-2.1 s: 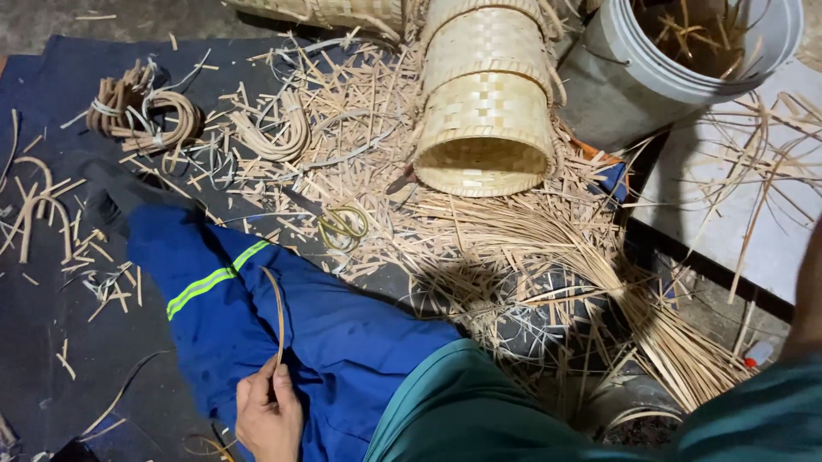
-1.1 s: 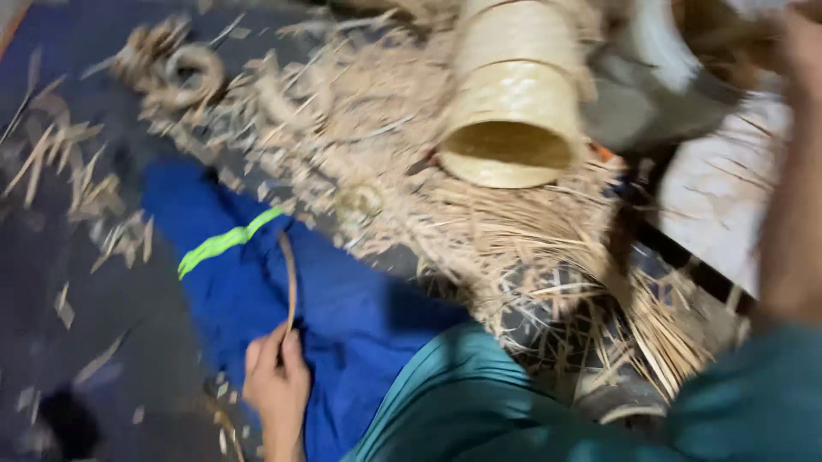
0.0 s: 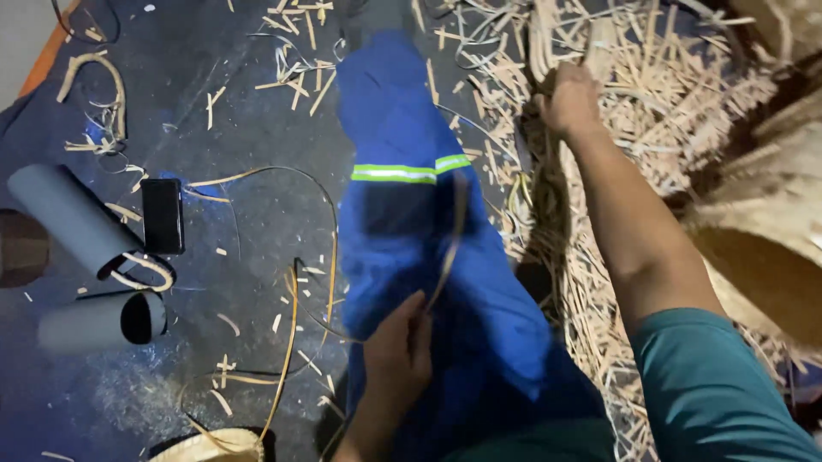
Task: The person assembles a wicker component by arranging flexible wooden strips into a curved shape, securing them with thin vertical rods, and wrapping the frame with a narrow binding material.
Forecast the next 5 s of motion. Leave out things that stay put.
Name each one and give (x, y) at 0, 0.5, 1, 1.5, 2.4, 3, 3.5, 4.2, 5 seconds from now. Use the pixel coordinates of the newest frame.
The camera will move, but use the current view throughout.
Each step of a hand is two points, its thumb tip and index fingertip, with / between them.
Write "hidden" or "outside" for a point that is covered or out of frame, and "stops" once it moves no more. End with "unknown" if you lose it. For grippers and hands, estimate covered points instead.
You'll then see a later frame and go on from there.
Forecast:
long thin brown binding strip: (452, 250) (408, 239) (342, 264) (375, 227) (320, 269) (365, 259) (352, 283) (498, 337) (479, 427)
tied bundle of U-shaped rattan rods: (568, 54) (580, 91) (455, 268) (421, 337) (421, 249) (414, 341) stops
single U-shaped rattan rod: hidden hidden hidden hidden (481, 428) (435, 386) (446, 427) outside outside
left hand: (425, 318)/(417, 297) (420, 305)/(426, 285) (418, 326)/(388, 291) (390, 294)/(406, 293) (354, 222)/(393, 231) (396, 348)/(401, 319) (358, 365)/(374, 341) (292, 451)/(320, 410) outside/(389, 458)
right hand: (538, 95)/(557, 79) (608, 119)/(602, 98) (497, 303)/(487, 265) (429, 362)/(420, 350) (494, 440)/(491, 438) (432, 398)/(427, 385) (490, 295)/(473, 280) (689, 189)/(651, 175) (429, 340)/(422, 342)

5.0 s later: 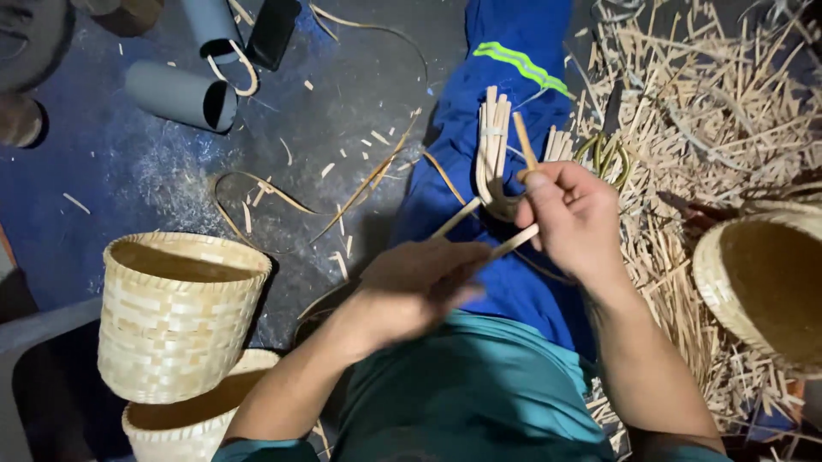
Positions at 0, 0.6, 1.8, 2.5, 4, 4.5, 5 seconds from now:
long thin brown binding strip: (539, 267) (559, 241) (563, 239) (595, 196) (404, 41) (387, 59) outside
single U-shaped rattan rod: (450, 257) (466, 212) (519, 202) (502, 199) (108, 94) (269, 169) (278, 113)
left hand: (471, 284)/(475, 244) (501, 207)/(502, 201) (541, 205)/(553, 187) (524, 200)/(528, 187) (72, 5)/(76, 26) (264, 152)/(268, 145) (278, 102)/(278, 88)
right hand: (532, 178)/(518, 185) (586, 182)/(581, 172) (599, 217)/(587, 208) (653, 208)/(651, 199) (631, 171)/(621, 144) (536, 83)/(550, 72) outside

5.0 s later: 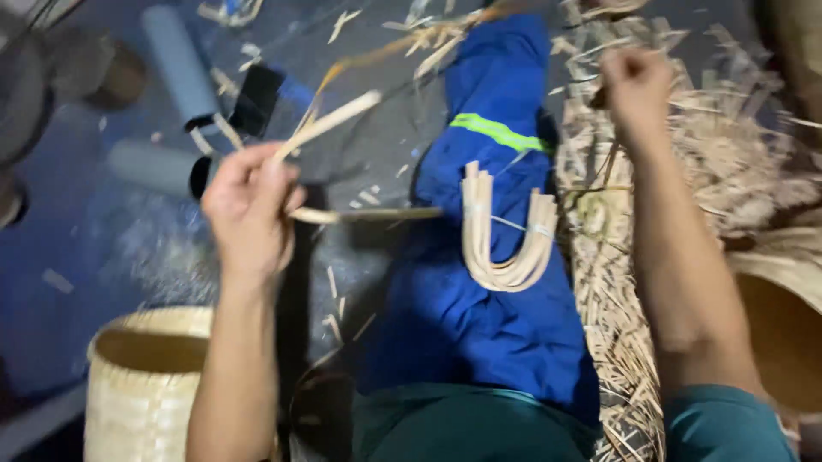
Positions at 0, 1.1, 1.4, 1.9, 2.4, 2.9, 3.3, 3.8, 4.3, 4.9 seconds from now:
long thin brown binding strip: (398, 45) (573, 223) (578, 215) (576, 198) (538, 224) (508, 228) (601, 324) (605, 302) (575, 319) (567, 346)
single U-shaped rattan rod: (276, 173) (490, 208) (437, 174) (426, 169) (449, 200) (518, 249) (502, 275) (486, 261) (461, 256) (487, 265)
scissors with brass-colored handles: (596, 193) (596, 193) (596, 193) (596, 193) (596, 193) (596, 193) (596, 193) (596, 193) (579, 190) (615, 207)
left hand: (277, 164)/(278, 149) (511, 171)/(520, 176) (461, 125)/(470, 126) (434, 120)/(444, 128) (460, 159)/(464, 167) (538, 241)/(541, 231) (511, 258)/(507, 266) (495, 230)/(495, 237) (466, 218)/(469, 223) (517, 227)/(516, 228)
right hand: (607, 54)/(604, 64) (655, 291)/(650, 273) (707, 316)/(705, 302) (717, 305)/(729, 290) (562, 307)/(595, 229) (550, 262)/(538, 267) (612, 212)/(601, 214) (577, 203)/(574, 193) (584, 218)/(591, 216) (604, 224)/(613, 218)

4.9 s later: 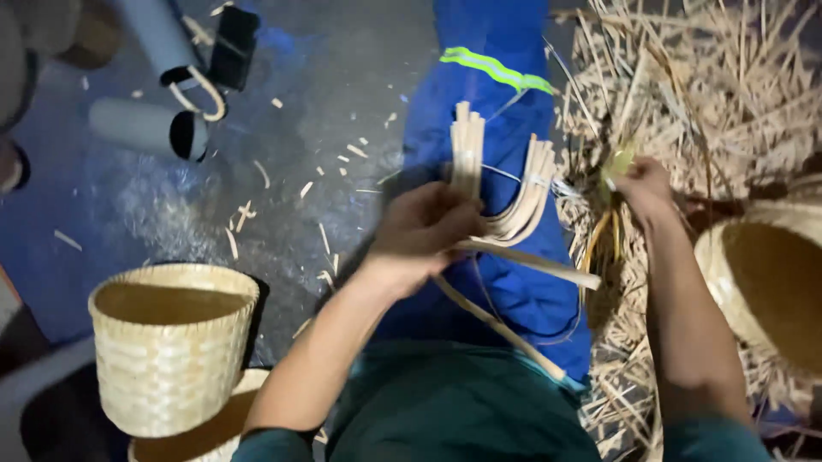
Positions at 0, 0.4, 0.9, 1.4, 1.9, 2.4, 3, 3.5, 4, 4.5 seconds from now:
long thin brown binding strip: (533, 339) (507, 306) (515, 312) (502, 288) (515, 291) (519, 216) (525, 233) (524, 239) (517, 252) (524, 260)
single U-shaped rattan rod: (447, 254) (465, 256) (492, 277) (455, 252) (432, 244) (452, 249) (471, 247) (483, 241) (476, 258) (466, 260)
scissors with brass-colored handles: (623, 154) (760, 158) (637, 243) (625, 135) (573, 134) stops
left hand: (476, 210)/(479, 209) (495, 219)/(499, 210) (538, 247)/(554, 233) (471, 209)/(471, 204) (432, 207)/(439, 218) (472, 223)/(470, 215) (477, 245)/(492, 235) (489, 250)/(496, 217) (503, 263)/(508, 247) (505, 270)/(504, 255)
right hand: (611, 175)/(623, 166) (692, 186)/(730, 156) (656, 270)/(651, 230) (620, 158)/(627, 170) (593, 93)/(588, 86) (528, 240)/(521, 225) (554, 245)/(558, 235) (565, 251)/(559, 243) (550, 262)/(546, 251) (549, 270)/(540, 258)

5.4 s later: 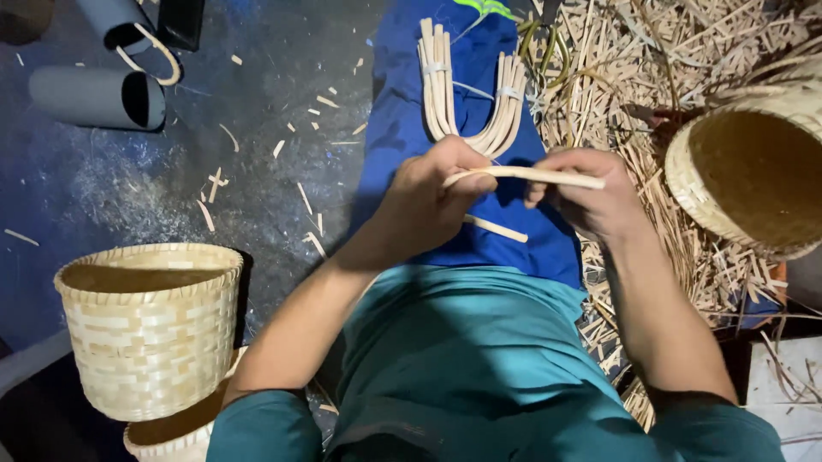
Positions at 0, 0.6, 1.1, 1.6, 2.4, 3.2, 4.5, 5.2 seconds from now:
long thin brown binding strip: (514, 175) (528, 202) (484, 244) (505, 245) (602, 162) (493, 205) (583, 218) (526, 282)
single U-shaped rattan rod: (452, 180) (453, 188) (461, 173) (464, 206) (509, 202) (495, 190) (511, 216) (489, 198)
left hand: (487, 180)/(478, 172) (488, 186)/(481, 182) (465, 175)/(462, 171) (473, 187)/(480, 185) (506, 206)/(515, 197) (495, 184)/(491, 188) (491, 226)/(510, 211) (488, 195)/(493, 196)
right hand: (557, 185)/(542, 176) (534, 190)/(536, 187) (510, 240)/(484, 220) (496, 194)/(504, 200) (489, 191)/(508, 214) (513, 230)/(512, 227) (516, 194)/(510, 213) (492, 222)/(483, 220)

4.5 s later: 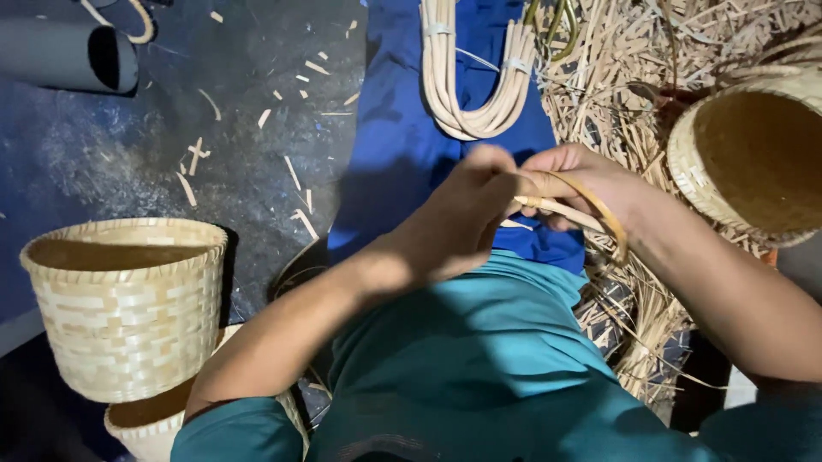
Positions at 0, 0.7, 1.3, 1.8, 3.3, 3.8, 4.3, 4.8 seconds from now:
long thin brown binding strip: (597, 205) (537, 273) (658, 169) (655, 180) (680, 187) (521, 222) (607, 242) (629, 190)
single U-shaped rattan rod: (520, 201) (498, 181) (534, 205) (523, 201) (543, 217) (524, 187) (549, 202) (534, 210)
left hand: (500, 213)/(524, 197) (498, 179)/(502, 180) (509, 227)/(516, 200) (518, 200)/(526, 198) (528, 224)/(550, 204) (523, 192)/(527, 193) (540, 208)/(546, 199) (519, 218)/(537, 199)
right hand: (524, 178)/(515, 198) (503, 208)/(495, 206) (547, 178)/(541, 182) (552, 195)/(545, 201) (542, 195)/(532, 217) (655, 196)/(678, 153) (561, 205)/(565, 193) (530, 192)/(524, 208)

